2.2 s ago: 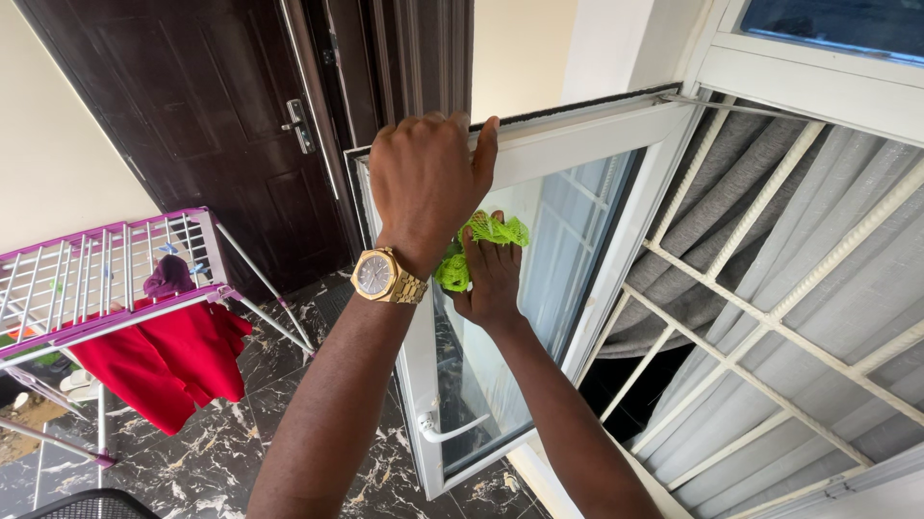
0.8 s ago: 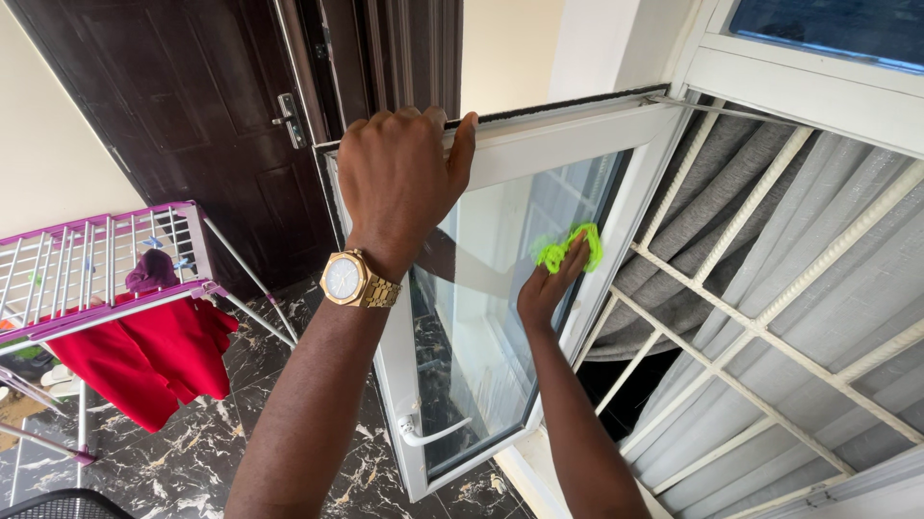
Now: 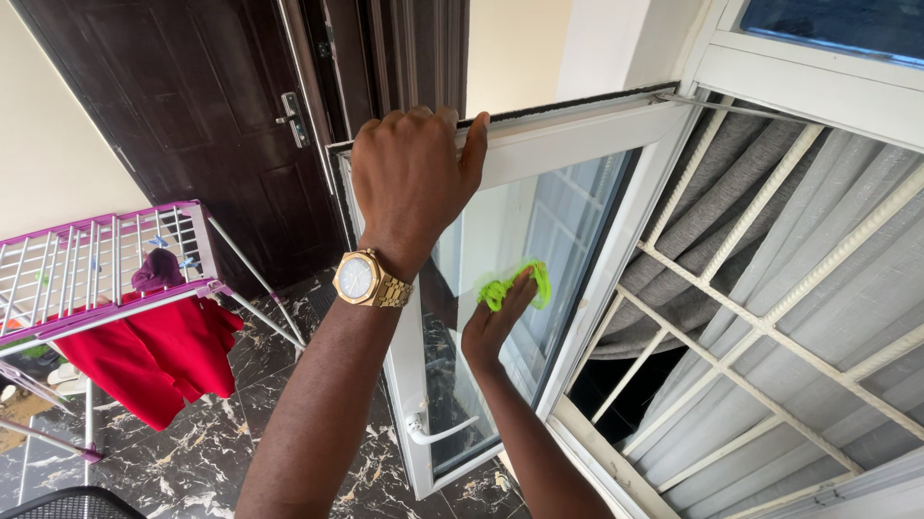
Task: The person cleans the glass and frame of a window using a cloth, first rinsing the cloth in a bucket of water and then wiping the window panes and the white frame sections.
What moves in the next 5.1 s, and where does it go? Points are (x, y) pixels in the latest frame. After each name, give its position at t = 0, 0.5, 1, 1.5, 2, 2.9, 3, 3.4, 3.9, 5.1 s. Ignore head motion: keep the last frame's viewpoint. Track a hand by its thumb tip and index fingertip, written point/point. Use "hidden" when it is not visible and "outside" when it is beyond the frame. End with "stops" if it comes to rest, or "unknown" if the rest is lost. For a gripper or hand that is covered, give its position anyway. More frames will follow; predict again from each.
bright green mesh cloth: (515, 285) (568, 211) (606, 177) (622, 173) (598, 240) (530, 302) (514, 298) (474, 288) (479, 306) (502, 238)
white-framed glass window sash: (501, 288) (499, 290) (501, 291) (501, 287) (500, 287) (494, 285) (494, 286) (485, 287) stops
right hand: (489, 300)/(528, 274) (529, 225)/(579, 193) (569, 191)/(617, 158) (587, 187)/(632, 156) (572, 248)/(602, 230) (508, 300)/(544, 288) (490, 303)/(531, 285) (443, 306)/(496, 272) (450, 326)/(485, 295) (464, 254)/(512, 221)

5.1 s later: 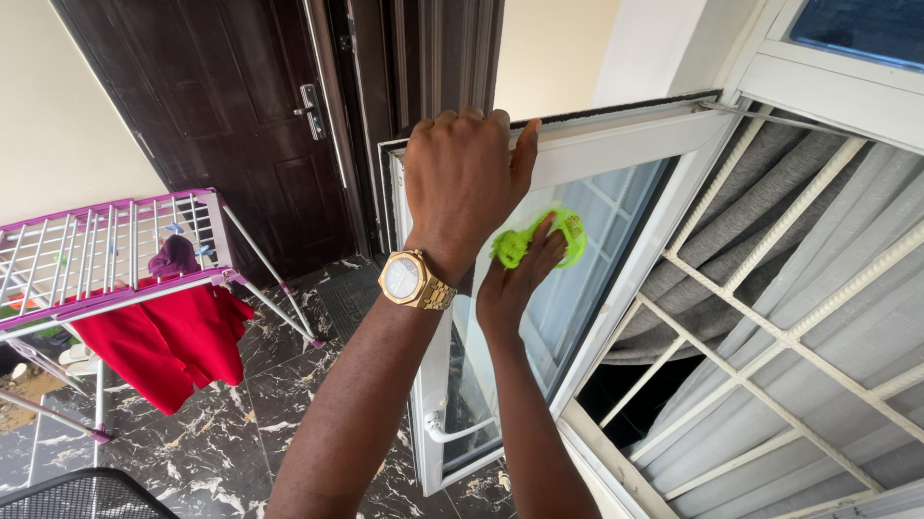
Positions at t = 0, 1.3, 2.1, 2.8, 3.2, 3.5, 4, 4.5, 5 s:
bright green mesh cloth: (540, 239) (594, 255) (541, 221) (533, 289) (590, 256) (604, 213) (533, 223) (516, 306) (569, 285)
right hand: (501, 254)/(551, 223) (568, 259)/(607, 241) (496, 242)/(552, 205) (499, 302)/(542, 275) (564, 259)/(605, 245) (575, 216)/(620, 197) (484, 241)/(541, 208) (482, 317)/(523, 292) (545, 286)/(580, 271)

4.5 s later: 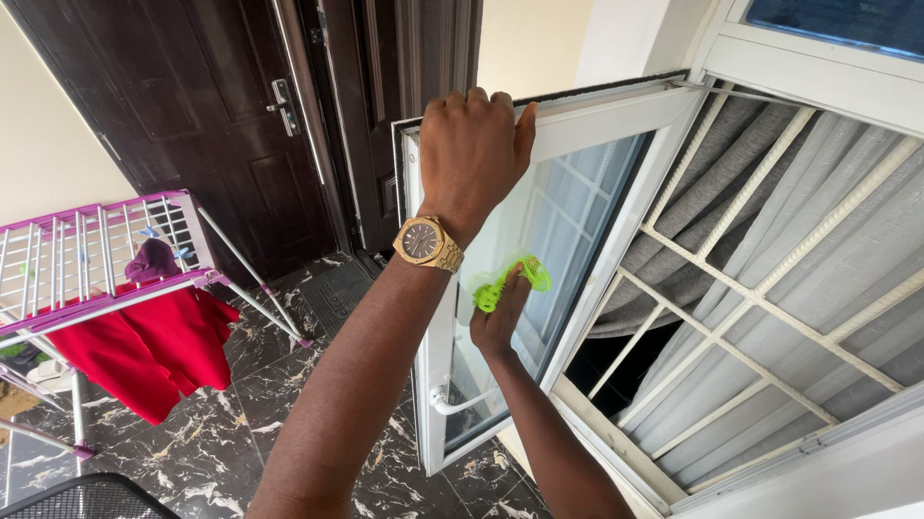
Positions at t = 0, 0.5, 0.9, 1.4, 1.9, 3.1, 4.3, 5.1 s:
bright green mesh cloth: (513, 281) (561, 260) (570, 200) (510, 217) (506, 283) (555, 214) (530, 286) (466, 358)
left hand: (530, 107)/(485, 138) (529, 108)/(484, 139) (530, 107)/(487, 134) (528, 107)/(485, 133) (528, 108)/(483, 136) (526, 111)/(481, 139) (525, 269)/(529, 258) (455, 378)/(452, 360)
right hand: (481, 294)/(519, 268) (538, 261)/(570, 246) (541, 208)/(585, 183) (468, 241)/(512, 200) (475, 299)/(506, 269) (566, 216)/(594, 198) (551, 269)/(531, 256) (487, 349)/(484, 325)

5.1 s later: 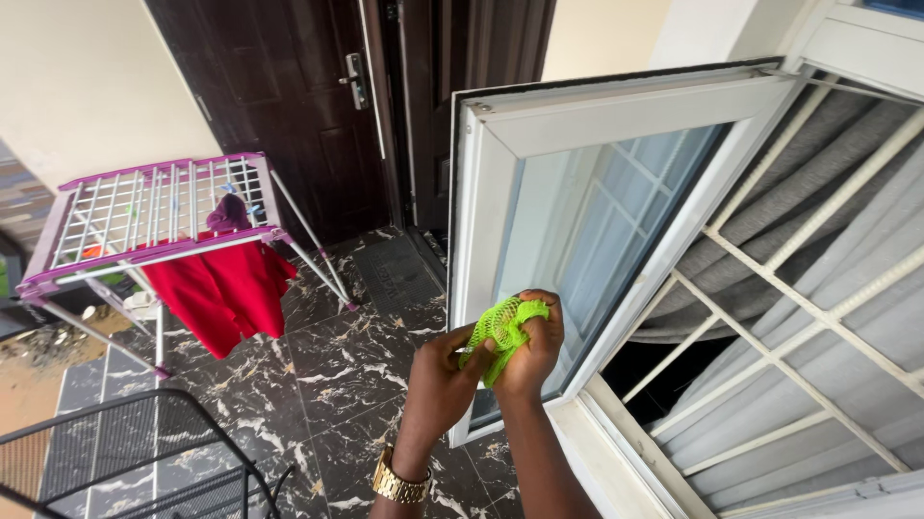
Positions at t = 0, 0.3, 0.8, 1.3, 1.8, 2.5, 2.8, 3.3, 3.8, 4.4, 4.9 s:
bright green mesh cloth: (504, 329) (450, 349) (389, 386) (358, 424) (318, 465) outside outside outside outside outside outside
left hand: (490, 345)/(490, 328) (437, 355)/(445, 340) (377, 388)/(370, 373) (338, 445)/(333, 424) (280, 481)/(244, 478) outside outside outside outside outside outside
right hand: (525, 323)/(526, 300) (471, 347)/(463, 328) (401, 390)/(380, 366) (353, 415)/(339, 398) (307, 447)/(296, 440) (162, 515)/outside outside outside outside outside outside

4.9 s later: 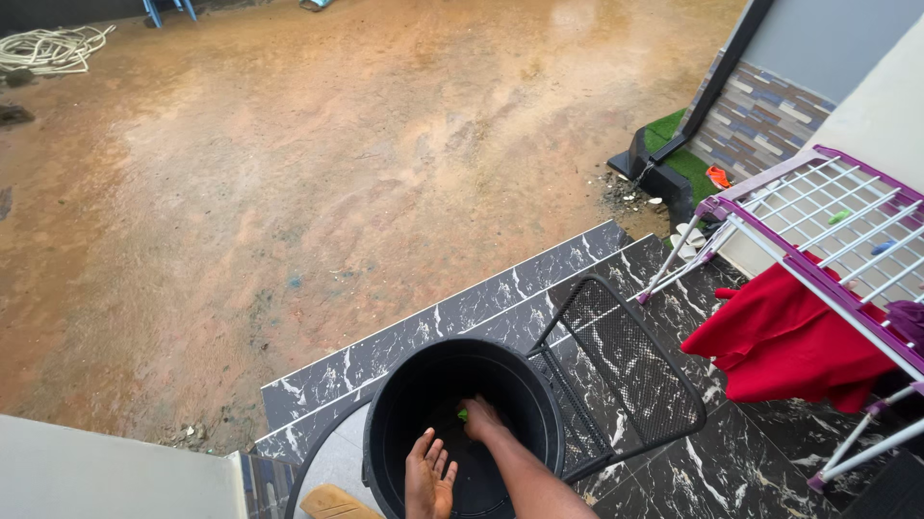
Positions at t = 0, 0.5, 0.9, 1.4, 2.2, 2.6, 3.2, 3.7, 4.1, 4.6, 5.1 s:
bright green mesh cloth: (463, 412) (481, 422) (477, 446) (449, 476) (441, 399) (462, 400) (448, 386) (463, 401) (477, 414) (495, 432) (583, 490)
left hand: (422, 435)/(430, 431) (422, 442)/(432, 438) (411, 440)/(425, 434) (408, 441)/(421, 436) (430, 414)/(432, 399) (454, 424)/(435, 403) (435, 405)/(410, 400) (459, 406)/(421, 398) (479, 414)/(434, 403) (519, 426)/(466, 403) (598, 487)/(549, 429)
right hand: (470, 425)/(457, 405) (483, 430)/(477, 410) (472, 470)/(470, 447) (431, 472)/(434, 479) (424, 404)/(426, 399) (458, 385)/(452, 384) (439, 375)/(439, 360) (458, 363)/(449, 388) (476, 376)/(471, 404) (515, 417)/(507, 403) (608, 487)/(598, 456)

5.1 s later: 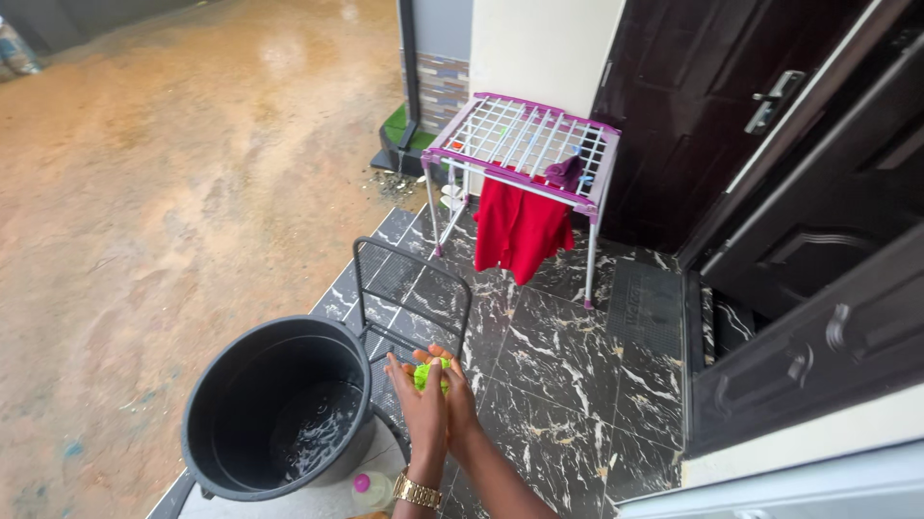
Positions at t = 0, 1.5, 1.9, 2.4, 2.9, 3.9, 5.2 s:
bright green mesh cloth: (430, 376) (904, 494) outside outside outside outside outside
white-framed glass window sash: (830, 497) (830, 497) (830, 497) outside outside outside outside
left hand: (434, 365)/(390, 355) outside/(893, 367) outside outside outside outside outside
right hand: (442, 361)/(430, 348) outside outside outside outside outside outside

